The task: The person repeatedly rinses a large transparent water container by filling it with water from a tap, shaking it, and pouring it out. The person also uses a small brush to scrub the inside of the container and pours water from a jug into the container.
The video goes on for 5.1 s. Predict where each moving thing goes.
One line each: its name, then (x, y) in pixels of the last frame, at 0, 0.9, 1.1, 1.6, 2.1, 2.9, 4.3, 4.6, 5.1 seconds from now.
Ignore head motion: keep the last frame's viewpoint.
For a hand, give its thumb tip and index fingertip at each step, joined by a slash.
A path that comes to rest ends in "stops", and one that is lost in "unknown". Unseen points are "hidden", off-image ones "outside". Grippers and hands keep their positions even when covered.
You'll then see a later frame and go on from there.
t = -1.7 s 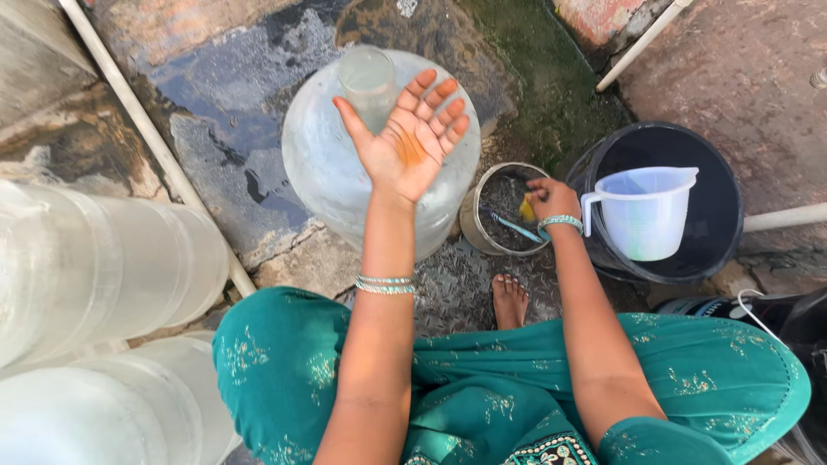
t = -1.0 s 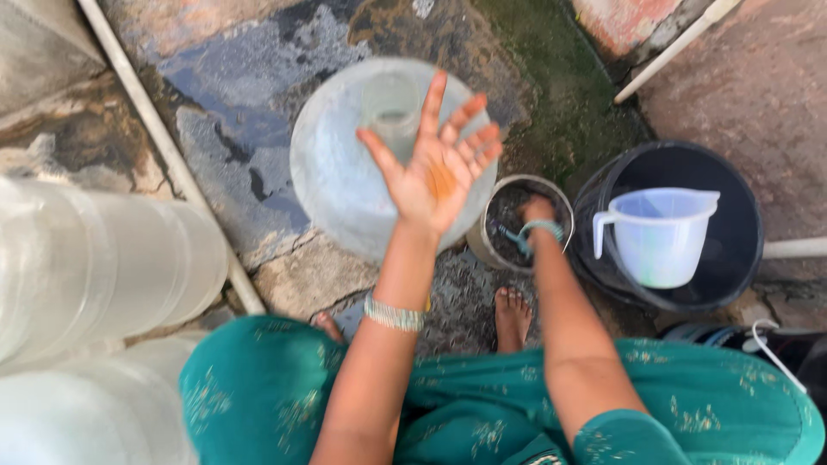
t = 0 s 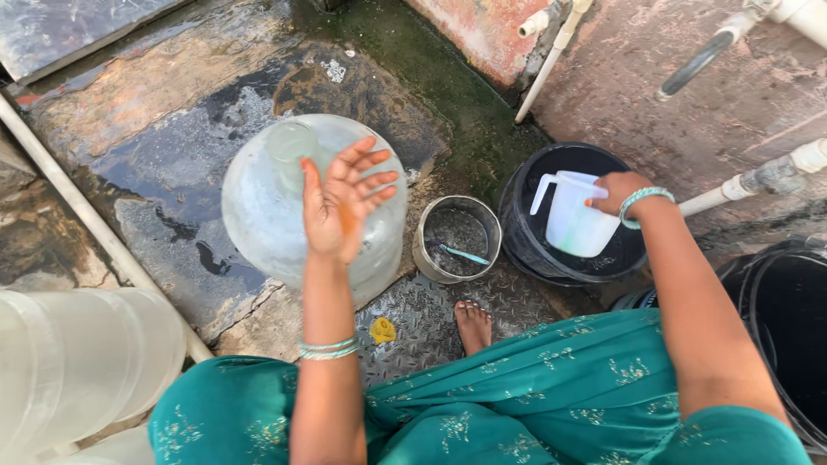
large transparent water container: (314, 207) (332, 207) (346, 202) (356, 214) (355, 209) (345, 203) (329, 92) (356, 92) (363, 112)
translucent white plastic jug: (580, 213) (565, 173) (542, 135) (402, 151) (408, 112) (381, 16) hidden (660, 225) (660, 225)
left hand: (299, 162)/(367, 140) (353, 185)/(277, 147) (358, 197)/(295, 141) (364, 209)/(310, 147) (358, 190)/(304, 147) (343, 206)/(291, 175) (195, 263)/(218, 223) (118, 278)/(121, 227) outside/(39, 108)
right hand: (587, 207)/(595, 190) (567, 169)/(587, 158) (548, 153)/(576, 130) (391, 176)/(412, 136) (383, 153)/(397, 110) (352, 118)/(350, 98) outside outside (557, 134)/(530, 146)

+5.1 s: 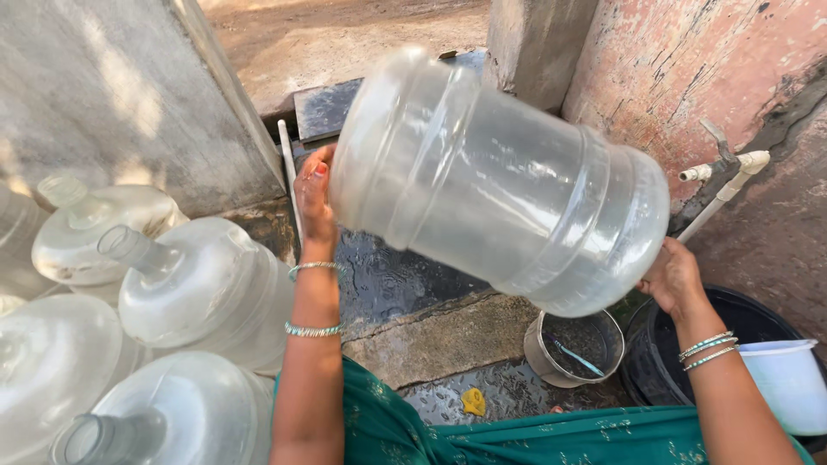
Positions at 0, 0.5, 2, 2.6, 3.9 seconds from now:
large transparent water container: (498, 187) (476, 198) (487, 266) (520, 155) (480, 280)
left hand: (324, 162)/(340, 147) (371, 164)/(349, 162) (398, 209)/(367, 216) (351, 217)/(324, 156) (399, 220)/(364, 226)
right hand: (662, 235)/(635, 242) (643, 206)/(621, 220) (643, 248)/(628, 275) (746, 198)/(718, 174) (633, 271)/(619, 294)

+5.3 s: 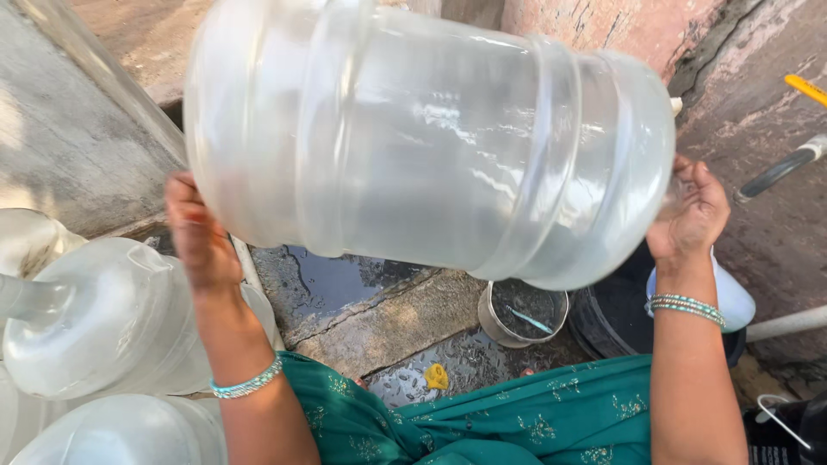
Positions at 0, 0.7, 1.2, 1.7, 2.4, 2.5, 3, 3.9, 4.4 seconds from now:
large transparent water container: (433, 142) (417, 221) (495, 136) (551, 85) (606, 81) (611, 109) (579, 157) (579, 132) (631, 143)
left hand: (220, 208)/(218, 175) (337, 176)/(272, 128) (614, 87)/outside (563, 79)/outside (500, 88)/outside (416, 150)/(400, 96) (517, 258)/(498, 228) (558, 254)/(545, 249) (538, 258)/(525, 244)
right hand: (694, 172)/(667, 169) (563, 238)/(538, 239) (494, 250)/(474, 246) (485, 194)/(468, 191) (512, 180)/(497, 177) (525, 183)/(510, 178) (537, 247)/(526, 242) (548, 235)/(535, 229) (549, 249)/(537, 240)

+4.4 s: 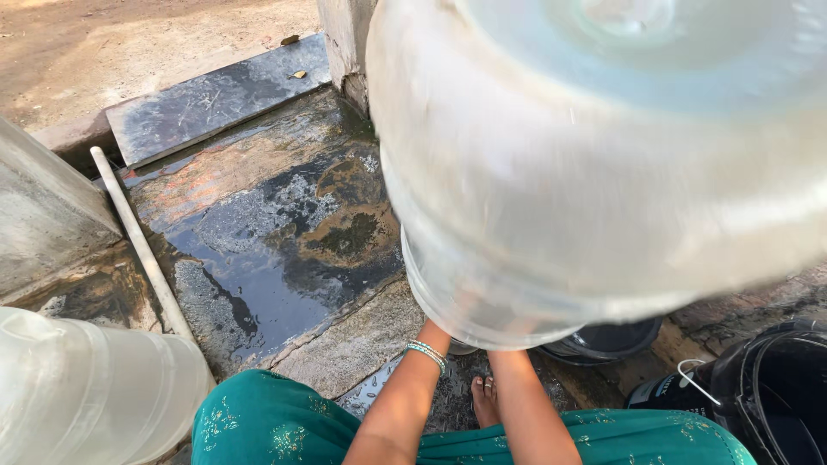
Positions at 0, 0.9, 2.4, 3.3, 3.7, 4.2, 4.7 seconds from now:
large transparent water container: (556, 168) (551, 175) (419, 159) (458, 64) (414, 72) (402, 137) (392, 168)
left hand: (483, 284)/(470, 270) (503, 283)/(492, 269) (479, 286)/(464, 271) (382, 255)/(407, 234) (394, 288)/(409, 270) (382, 281)/(397, 267) (367, 298)/(381, 283)
right hand: (491, 275)/(481, 266) (511, 281)/(504, 277) (488, 267)/(478, 263) (408, 234)/(428, 209) (387, 221)/(405, 193) (375, 224)/(390, 200) (360, 252)/(378, 230)

